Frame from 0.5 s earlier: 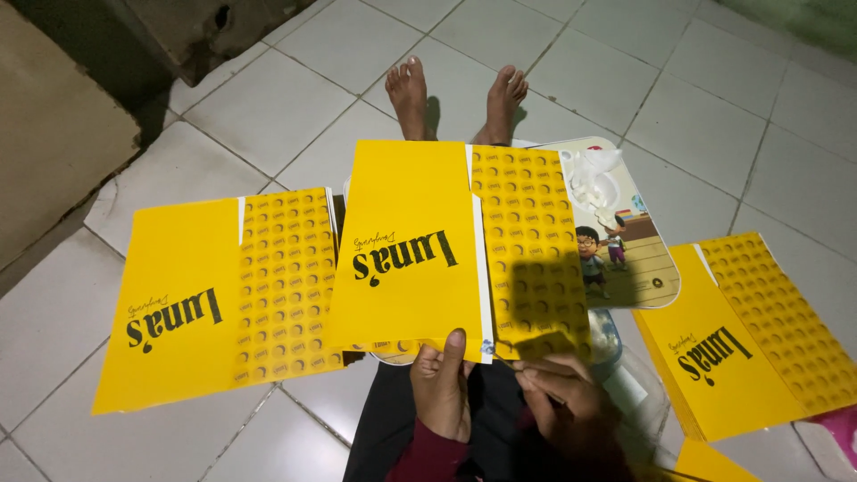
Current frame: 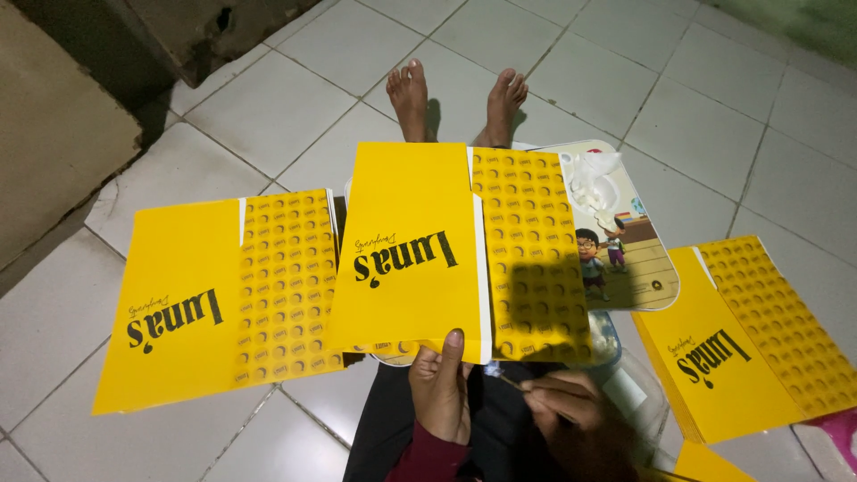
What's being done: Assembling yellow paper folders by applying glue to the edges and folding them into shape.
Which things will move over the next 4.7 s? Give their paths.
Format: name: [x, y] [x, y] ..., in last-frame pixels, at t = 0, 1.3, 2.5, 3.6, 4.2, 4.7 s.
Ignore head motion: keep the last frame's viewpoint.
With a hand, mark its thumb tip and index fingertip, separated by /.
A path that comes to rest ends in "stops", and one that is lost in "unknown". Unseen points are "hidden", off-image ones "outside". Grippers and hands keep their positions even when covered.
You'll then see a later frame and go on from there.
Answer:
left hand: [453, 338]/[461, 335] [453, 349]/[458, 335] [446, 337]/[451, 340] [451, 339]/[449, 331] [449, 350]/[458, 340] [464, 230]/[470, 217]
right hand: [531, 405]/[530, 395] [647, 420]/[657, 405] [528, 358]/[519, 331] [514, 375]/[503, 372] [492, 339]/[489, 335] [487, 334]/[487, 335]

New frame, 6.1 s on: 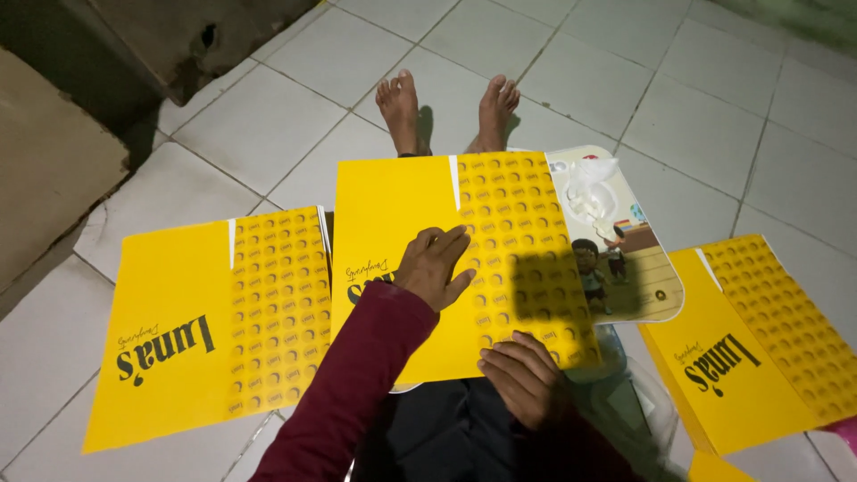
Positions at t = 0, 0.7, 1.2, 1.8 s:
left hand: [469, 274]/[466, 240] [480, 315]/[464, 240] stops
right hand: [487, 379]/[483, 364] [483, 381]/[480, 368] [482, 383]/[479, 369] [595, 226]/[601, 212]

